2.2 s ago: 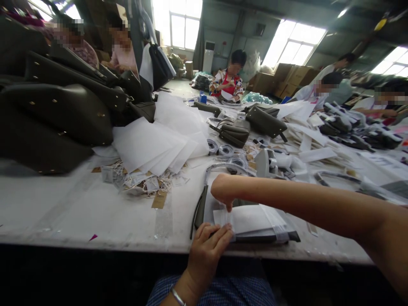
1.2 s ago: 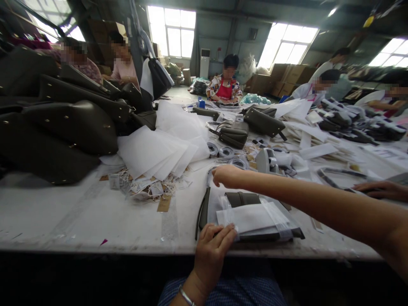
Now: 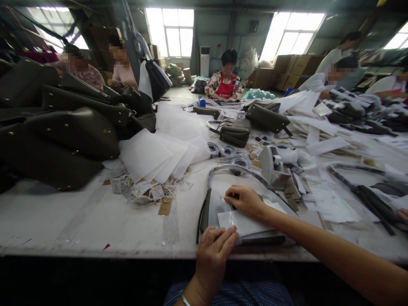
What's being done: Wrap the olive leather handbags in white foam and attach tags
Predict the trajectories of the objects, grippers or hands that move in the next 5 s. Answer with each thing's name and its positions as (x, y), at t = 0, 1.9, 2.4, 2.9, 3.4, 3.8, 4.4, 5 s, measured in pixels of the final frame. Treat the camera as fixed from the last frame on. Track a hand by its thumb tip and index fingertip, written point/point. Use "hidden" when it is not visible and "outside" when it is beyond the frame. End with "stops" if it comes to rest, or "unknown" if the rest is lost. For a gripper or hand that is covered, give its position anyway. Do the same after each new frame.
strip of clear tape: hidden hidden (287, 187) (300, 188) (267, 240) (232, 221) (230, 222) (230, 219)

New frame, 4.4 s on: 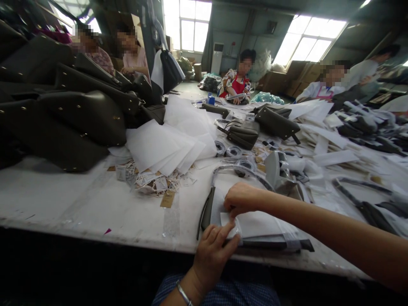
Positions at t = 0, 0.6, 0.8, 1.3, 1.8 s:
right hand: (231, 217)/(233, 213) (227, 211)/(229, 203) (226, 203)/(227, 194) (227, 213)/(224, 197) (227, 195)/(224, 193)

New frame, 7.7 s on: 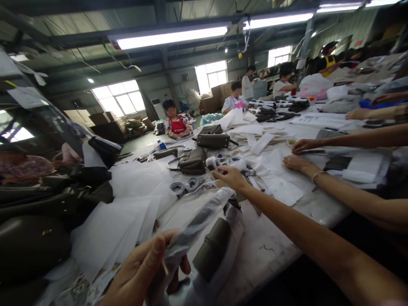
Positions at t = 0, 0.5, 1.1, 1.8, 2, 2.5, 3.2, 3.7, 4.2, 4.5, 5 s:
olive handbag wrapped in white foam: (212, 251) outside outside (203, 278) (206, 268) (210, 262) (203, 278) (200, 292) (203, 305) outside outside
strip of clear tape: hidden hidden hidden hidden (261, 199) (271, 218) (269, 219) (231, 236) (200, 234) (197, 235) (195, 233)
left hand: (173, 235)/(186, 263) (198, 253)/(199, 239) (190, 248)/(195, 239) (170, 214)/(174, 214) (173, 221)/(177, 216) (180, 222)/(183, 218) (177, 217)/(183, 214) (178, 224)/(183, 222) (194, 235)/(195, 224) (196, 242)/(196, 231) (198, 240)/(185, 210)
right hand: (214, 172)/(216, 175) (225, 257)/(215, 257) (201, 284)/(188, 261) (268, 206)/(268, 202) (269, 208)/(267, 203) (283, 231)/(282, 225) (278, 229)/(281, 228) (248, 261)/(241, 248) (203, 242)/(197, 232) (207, 237)/(198, 238) (202, 245)/(193, 242)

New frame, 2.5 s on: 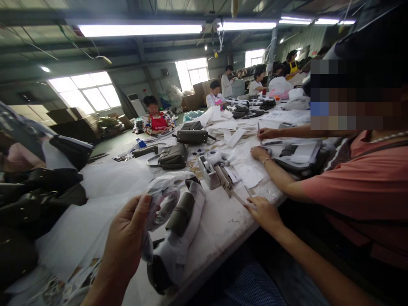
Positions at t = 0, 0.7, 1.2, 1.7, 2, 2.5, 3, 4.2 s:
olive handbag wrapped in white foam: (177, 228) (171, 239) (168, 248) (169, 256) (167, 258) (166, 256) (164, 259) (178, 249)
strip of clear tape: (238, 198) (237, 199) (198, 210) (168, 207) (165, 207) (163, 206) (182, 221) (156, 222)
left hand: (150, 199)/(156, 199) (147, 195)/(155, 196) (147, 199)/(155, 201) (160, 205)/(165, 202) (163, 211)/(165, 206) (164, 209)/(157, 192) (165, 218)/(164, 204) (153, 225)/(158, 217)
right hand: (246, 206)/(247, 202) (243, 206)/(246, 205) (208, 224)/(207, 218) (169, 211)/(166, 207) (170, 205)/(166, 209) (165, 210)/(161, 212) (177, 220)/(172, 211) (162, 226)/(163, 227)

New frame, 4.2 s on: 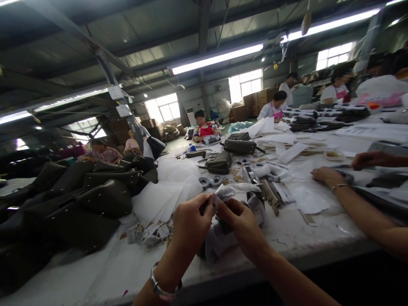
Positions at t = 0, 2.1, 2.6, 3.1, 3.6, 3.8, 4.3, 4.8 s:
olive handbag wrapped in white foam: (228, 225) hidden hidden hidden (218, 211) (217, 217) (218, 217) (223, 212)
strip of clear tape: hidden hidden (257, 178) (259, 191) (219, 195) (215, 193) (218, 199) (221, 203)
right hand: (220, 204)/(217, 207) (257, 175)/(258, 180) (257, 175)/(256, 180) (259, 191)/(260, 194) (223, 194)/(221, 199) (218, 196)/(220, 205) (230, 209)/(223, 211) (228, 211)/(221, 203)

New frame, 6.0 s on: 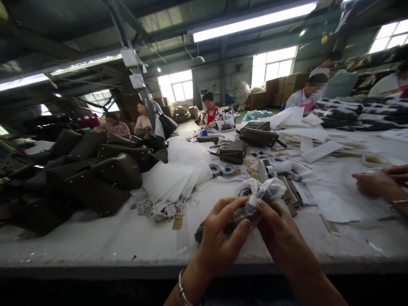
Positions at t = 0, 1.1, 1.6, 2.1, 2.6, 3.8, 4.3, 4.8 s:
olive handbag wrapped in white foam: (239, 217) (224, 211) stops
paper hang tag on a string: hidden (175, 211) (181, 196) (188, 231) hidden (220, 211) (208, 224) (206, 222)
left hand: (244, 220)/(242, 197) (184, 201)/(183, 199) (173, 163)/(174, 163) (219, 173)/(218, 172) (238, 202)/(230, 185) (217, 204)/(218, 203) (206, 187)/(204, 191) (199, 189)/(203, 191)
right hand: (258, 198)/(250, 191) (255, 229)/(254, 221) (231, 222)/(227, 216) (221, 199)/(216, 196) (240, 207)/(234, 207) (221, 201)/(218, 199) (217, 214)/(218, 207) (217, 217)/(209, 213)

